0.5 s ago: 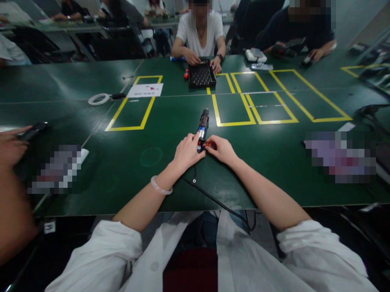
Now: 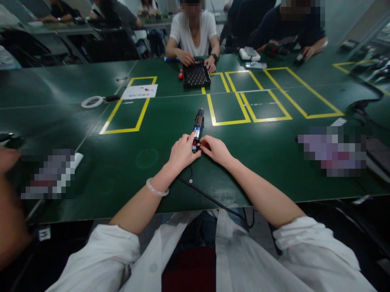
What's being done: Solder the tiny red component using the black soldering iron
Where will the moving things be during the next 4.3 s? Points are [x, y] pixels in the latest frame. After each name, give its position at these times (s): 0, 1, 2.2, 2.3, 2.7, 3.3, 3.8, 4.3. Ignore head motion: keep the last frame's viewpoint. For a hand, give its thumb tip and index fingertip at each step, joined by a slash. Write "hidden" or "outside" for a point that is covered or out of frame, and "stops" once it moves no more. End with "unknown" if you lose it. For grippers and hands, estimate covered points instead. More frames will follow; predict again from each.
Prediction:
black corded soldering iron: [198, 130] [197, 127] [135, 122] [127, 121] [113, 122] [114, 122] [111, 124] [111, 124]
left hand: [199, 151]/[194, 133] [199, 147]/[194, 133] [141, 136]/[131, 127] [133, 136]/[123, 128] [121, 136]/[108, 131] [119, 136]/[113, 137] [185, 126]/[187, 126] [202, 144]/[203, 135]
right hand: [202, 147]/[201, 146] [202, 147]/[199, 146] [211, 144]/[207, 147] [211, 145]/[207, 147] [210, 145]/[206, 148] [209, 145]/[206, 148] [209, 145]/[206, 147] [203, 149]/[200, 143]

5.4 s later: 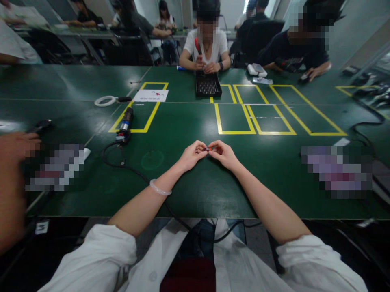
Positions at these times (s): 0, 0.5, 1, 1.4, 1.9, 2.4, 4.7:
black corded soldering iron: [126, 124] [126, 124] [126, 124] [126, 124] [126, 124] [126, 124] [135, 126]
left hand: [208, 154]/[206, 149] [208, 154]/[205, 151] [208, 152]/[206, 151] [208, 154]/[207, 150] [207, 152]/[206, 149] [207, 154]/[206, 151] [144, 143]/[137, 134]

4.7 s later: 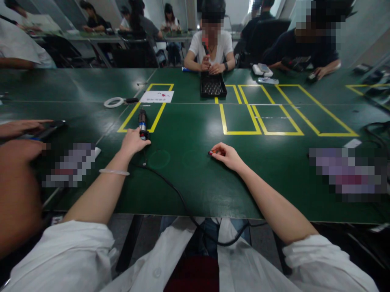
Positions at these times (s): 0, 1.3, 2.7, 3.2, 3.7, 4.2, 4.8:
black corded soldering iron: [143, 126] [209, 139] [197, 134] [149, 124] [134, 121] [132, 122] [133, 118]
left hand: [151, 142]/[144, 134] [208, 160]/[207, 144] [196, 150]/[192, 136] [152, 138]/[143, 130] [135, 133]/[127, 126] [136, 136]/[129, 134] [135, 129]/[132, 128]

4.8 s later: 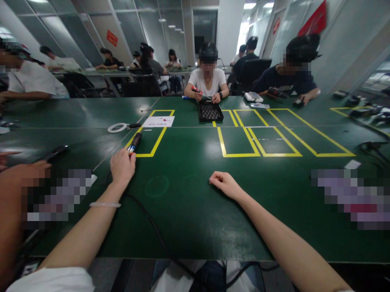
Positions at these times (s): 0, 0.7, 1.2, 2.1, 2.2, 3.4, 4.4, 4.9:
black corded soldering iron: [135, 144] [134, 148] [134, 148] [134, 148] [134, 148] [134, 147] [186, 155] [209, 164]
left hand: [135, 155]/[132, 154] [212, 176]/[213, 169] [212, 180]/[210, 178] [212, 180]/[212, 178] [212, 179]/[212, 178] [137, 155]/[124, 154] [189, 172]/[183, 162] [207, 184]/[204, 166]
right hand: [210, 179]/[211, 184] [209, 184]/[209, 182] [212, 182]/[212, 177] stops

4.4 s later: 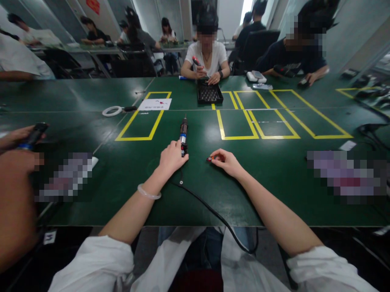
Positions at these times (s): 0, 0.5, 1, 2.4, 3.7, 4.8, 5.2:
black corded soldering iron: [183, 136] [207, 144] [208, 143] [162, 137] [128, 136] stops
left hand: [187, 154]/[181, 145] [205, 165]/[202, 148] [206, 164]/[203, 148] [162, 151]/[155, 141] [164, 137]/[163, 137] [210, 161]/[208, 158] [210, 161]/[209, 159]

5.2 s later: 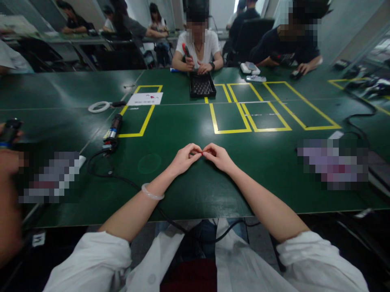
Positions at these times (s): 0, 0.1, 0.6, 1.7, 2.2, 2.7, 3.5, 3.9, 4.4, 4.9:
black corded soldering iron: [113, 132] [113, 132] [113, 132] [113, 132] [113, 131] [113, 132] [114, 129] [133, 129] [179, 135] [193, 139]
left hand: [202, 155]/[201, 154] [203, 156]/[202, 154] [203, 157]/[203, 155] [167, 138]/[168, 133] [115, 148]/[103, 146] [119, 149]/[109, 137] [121, 136]/[109, 134] [139, 140]/[129, 135] [183, 147]/[177, 138] [200, 159]/[194, 142]

